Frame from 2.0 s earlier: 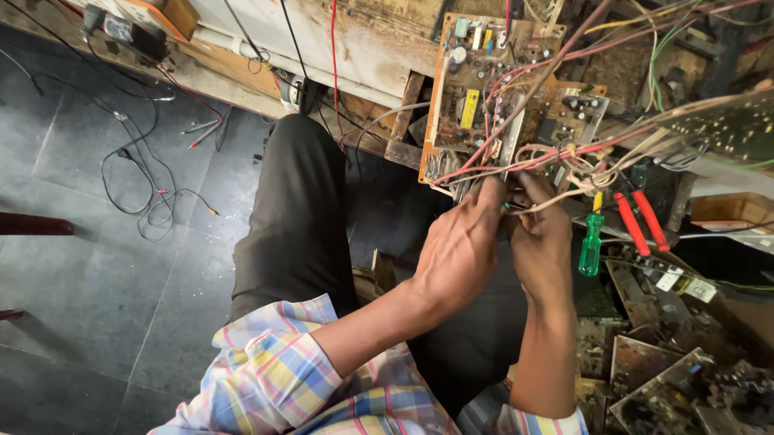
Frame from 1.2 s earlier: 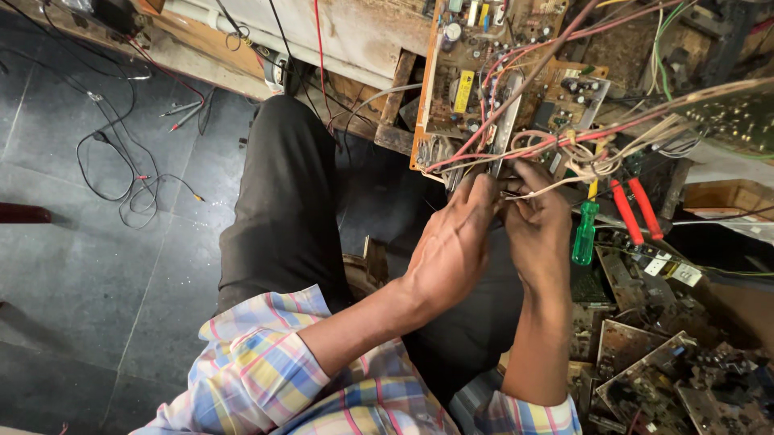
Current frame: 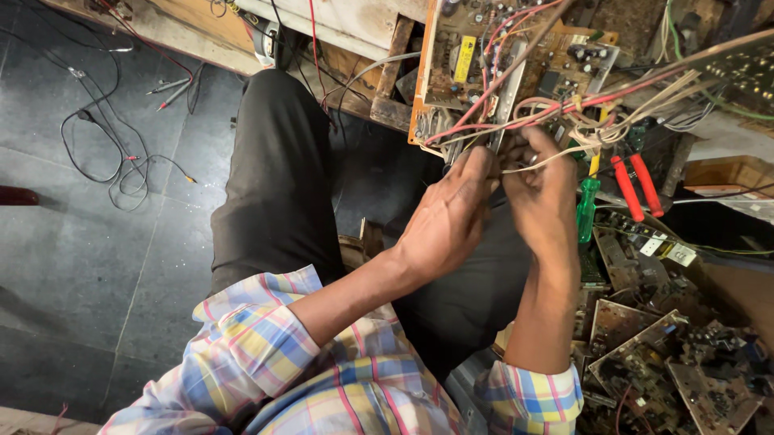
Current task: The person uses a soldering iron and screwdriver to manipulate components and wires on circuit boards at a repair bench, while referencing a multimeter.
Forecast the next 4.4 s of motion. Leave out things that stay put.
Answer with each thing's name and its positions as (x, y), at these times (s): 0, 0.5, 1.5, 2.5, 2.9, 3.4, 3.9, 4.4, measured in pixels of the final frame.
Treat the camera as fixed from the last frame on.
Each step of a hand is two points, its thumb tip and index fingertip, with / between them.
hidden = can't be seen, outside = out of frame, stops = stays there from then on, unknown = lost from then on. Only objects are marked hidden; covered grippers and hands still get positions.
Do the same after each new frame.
left hand: (479, 204)/(486, 153) (475, 197)/(481, 149) (486, 174)/(503, 150) (495, 158)/(541, 87) (502, 146)/(535, 88) (501, 136)/(522, 94) (501, 133)/(523, 91) (498, 139)/(520, 95)
right hand: (508, 172)/(504, 137) (500, 177)/(508, 135) (497, 175)/(503, 137) (515, 185)/(512, 151) (514, 184)/(514, 151) (514, 184)/(513, 149) (517, 184)/(519, 142) (514, 181)/(510, 147)

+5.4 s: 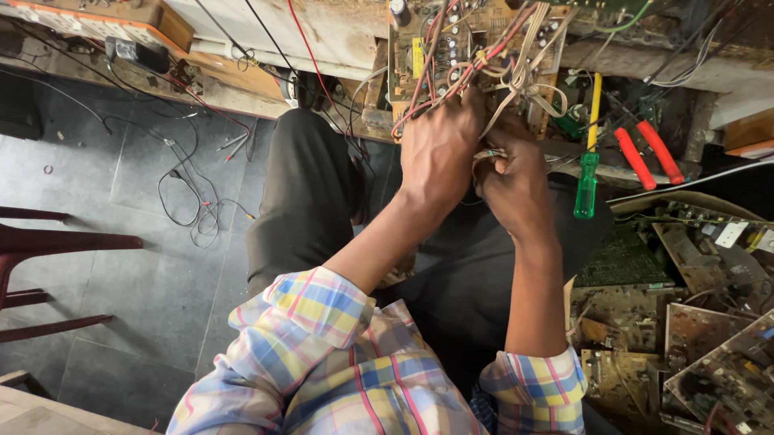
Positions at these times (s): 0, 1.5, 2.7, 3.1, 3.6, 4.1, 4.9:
left hand: (460, 128)/(467, 107) (471, 140)/(459, 101) (454, 142)/(440, 86) (452, 147)/(437, 76) (454, 144)/(435, 65) (455, 146)/(449, 85) (462, 135)/(460, 110)
right hand: (478, 161)/(465, 133) (473, 146)/(468, 104) (460, 109)/(456, 86) (460, 105)/(454, 79) (465, 106)/(455, 84) (468, 108)/(462, 86) (554, 162)/(569, 139)

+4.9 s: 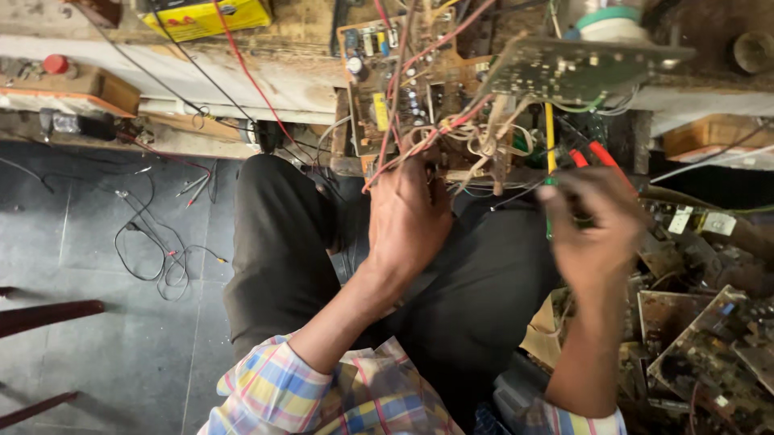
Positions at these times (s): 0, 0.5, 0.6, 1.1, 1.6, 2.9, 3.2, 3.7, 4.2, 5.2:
green-handled screwdriver with yellow shaft: (551, 157) (567, 161) (584, 167) (718, 212) (618, 123) (589, 122) (590, 120) (608, 136) (609, 144) (623, 150)
left hand: (438, 181)/(433, 159) (458, 180)/(446, 154) (458, 179)/(445, 155) (463, 180)/(451, 153) (475, 174)/(459, 152) (476, 175)/(462, 153) (473, 175)/(461, 156) (467, 173)/(459, 164) (453, 176)/(446, 161) (440, 186)/(417, 139)
right hand: (530, 198)/(541, 176) (557, 226)/(578, 200) (596, 226)/(613, 211) (735, 214)/(729, 210) (761, 123)/(732, 131) (731, 124)/(707, 143) (729, 123)/(711, 137) (734, 139)/(724, 137) (716, 140)/(704, 137) (740, 140)/(720, 136)

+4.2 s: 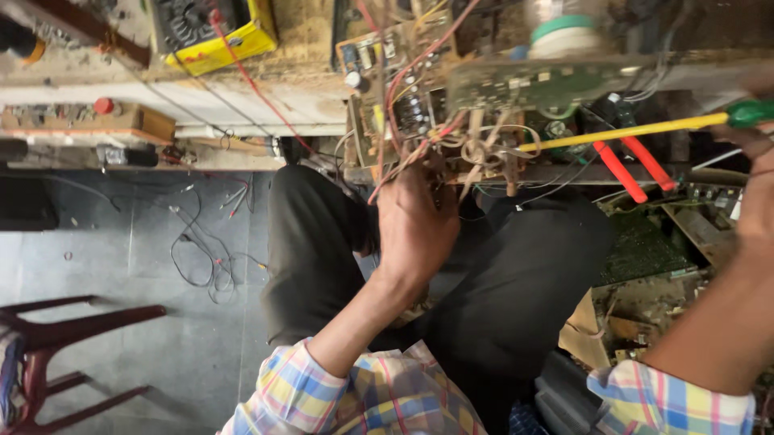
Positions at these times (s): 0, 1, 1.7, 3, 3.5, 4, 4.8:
green-handled screwdriver with yellow shaft: (641, 129) (649, 136) (648, 141) (667, 132) (677, 131) (657, 139) (667, 317)
left hand: (446, 183)/(437, 167) (434, 193)/(406, 147) (434, 192)/(405, 145) (398, 238)/(392, 226) (390, 235)/(384, 217) (422, 219)/(410, 186) (437, 217)/(421, 173)
right hand: (767, 120)/(752, 118) outside/(768, 117) outside outside outside outside (702, 268)/(708, 228)

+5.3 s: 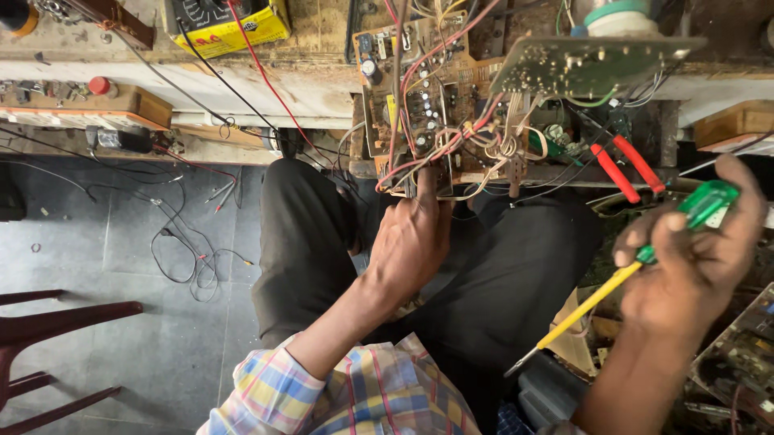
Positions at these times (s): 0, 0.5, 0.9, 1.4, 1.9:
green-handled screwdriver with yellow shaft: (617, 280) (548, 283) (518, 272) (508, 273) (495, 293)
left hand: (451, 208)/(424, 158) (438, 212)/(424, 171) (444, 248)/(415, 202) (452, 222)/(428, 196) (416, 185)/(412, 189)
right hand: (667, 217)/(710, 174) (536, 207)/(553, 172) (504, 194)/(522, 157) (491, 197)/(507, 166) (509, 221)/(504, 191)

